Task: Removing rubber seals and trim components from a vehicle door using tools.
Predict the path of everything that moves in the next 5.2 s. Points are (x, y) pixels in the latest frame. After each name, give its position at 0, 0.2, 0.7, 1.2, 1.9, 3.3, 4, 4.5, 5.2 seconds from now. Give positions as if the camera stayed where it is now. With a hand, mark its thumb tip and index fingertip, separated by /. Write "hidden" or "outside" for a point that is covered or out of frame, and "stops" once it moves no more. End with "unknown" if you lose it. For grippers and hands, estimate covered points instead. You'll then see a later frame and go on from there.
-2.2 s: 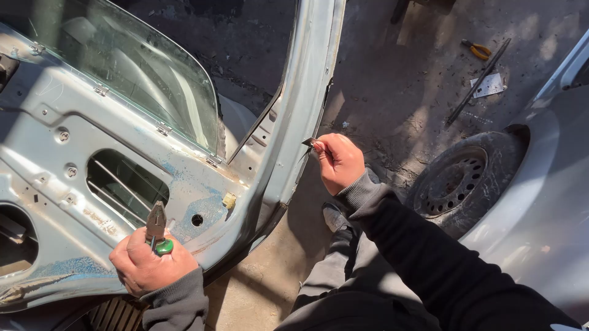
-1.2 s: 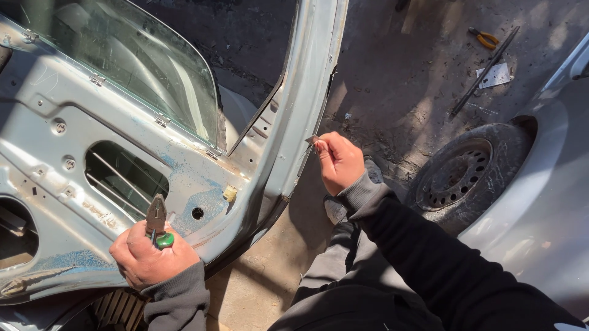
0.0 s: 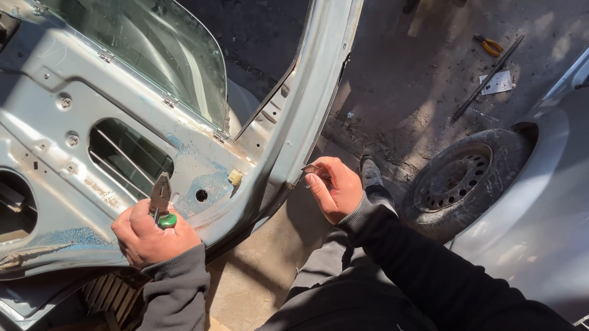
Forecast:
flat metal scraper blade: (311, 170) (296, 187) (295, 198) (310, 187) (326, 161) (308, 174) (307, 178) (336, 136) (379, 115)
left hand: (163, 210)/(150, 205) (160, 201)/(150, 205) (154, 202)/(150, 203) (153, 212)/(145, 207) (154, 215)/(132, 214) (147, 218)/(140, 212) (144, 218)/(141, 210) (143, 220)/(136, 215) (146, 220)/(137, 215)
right hand: (310, 179)/(313, 166) (301, 184)/(294, 182) (301, 192)/(291, 182) (311, 197)/(320, 182) (325, 173)/(333, 174) (310, 177)/(309, 185) (291, 185)/(315, 186) (330, 146)/(340, 153) (381, 130)/(391, 130)

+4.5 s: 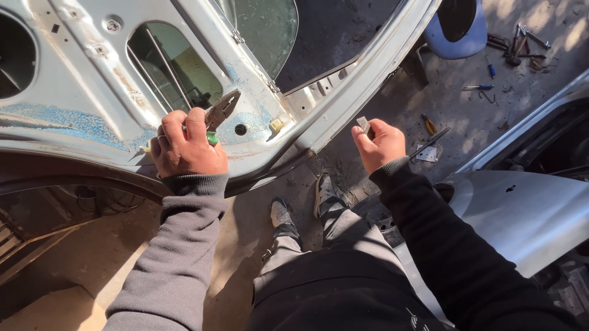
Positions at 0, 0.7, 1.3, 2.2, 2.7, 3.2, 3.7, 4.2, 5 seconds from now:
flat metal scraper blade: (364, 126) (390, 126) (332, 143) (336, 144) (327, 153) (333, 145) (321, 167) (336, 140) (354, 143)
right hand: (357, 133)/(361, 141) (388, 138)/(395, 141) (323, 148)/(326, 150) (335, 146)/(343, 153) (330, 156)/(331, 166) (336, 148)/(339, 157) (321, 169)/(330, 175) (328, 141)/(329, 150) (346, 143)/(347, 158)

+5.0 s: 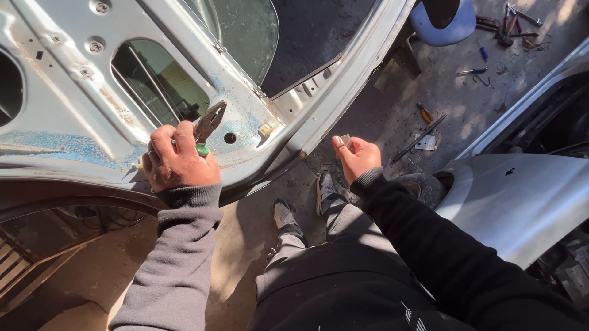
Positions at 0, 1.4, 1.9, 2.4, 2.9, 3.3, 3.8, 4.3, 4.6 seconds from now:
pliers and green-handled screwdriver bunch: (206, 127) (207, 127) (206, 126) (204, 128) (207, 128) (207, 128) (194, 134) stops
flat metal scraper blade: (345, 141) (332, 132) (317, 132) (361, 117) (419, 97) (392, 105) (387, 80) (381, 102) (373, 138)
right hand: (337, 141)/(339, 155) (322, 139)/(332, 141) (319, 143)/(327, 142) (351, 124)/(362, 124) (406, 101)/(412, 109) (377, 102)/(391, 117) (390, 79)/(387, 71) (384, 93)/(377, 85) (378, 134)/(369, 127)

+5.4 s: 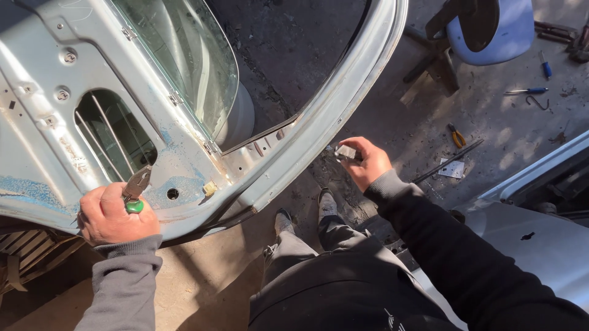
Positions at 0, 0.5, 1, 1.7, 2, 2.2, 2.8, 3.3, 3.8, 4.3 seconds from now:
flat metal scraper blade: (347, 153) (336, 144) (354, 118) (365, 106) (389, 71) (358, 118) (395, 73) (426, 30) (411, 36) (403, 55)
right hand: (346, 166)/(341, 148) (323, 152)/(324, 149) (334, 125)/(347, 126) (347, 118)/(356, 115) (368, 74)/(376, 84) (337, 128)/(347, 128) (368, 81)/(377, 84) (391, 41)/(406, 44) (393, 38)/(394, 42) (381, 60)/(386, 61)

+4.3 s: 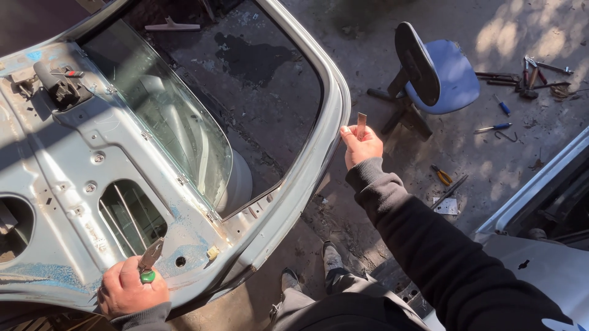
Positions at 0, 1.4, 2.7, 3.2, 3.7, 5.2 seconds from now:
flat metal scraper blade: (361, 125) (373, 105) outside (293, 243) (283, 252) (323, 174)
right hand: (345, 131)/(349, 131) (351, 107)/(361, 116) outside/(210, 316) (274, 249)/(294, 249) (253, 257)/(282, 255) (309, 162)/(318, 169)

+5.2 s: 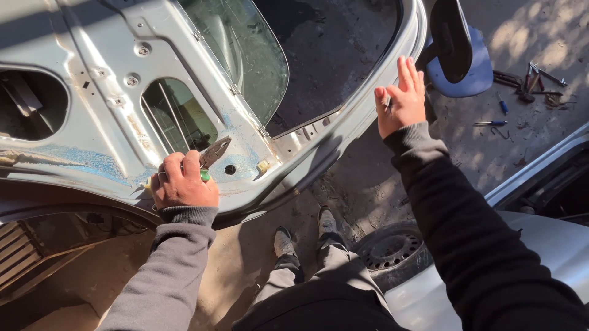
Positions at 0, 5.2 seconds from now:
flat metal scraper blade: (387, 103) outside
right hand: (377, 88)/(382, 99) outside

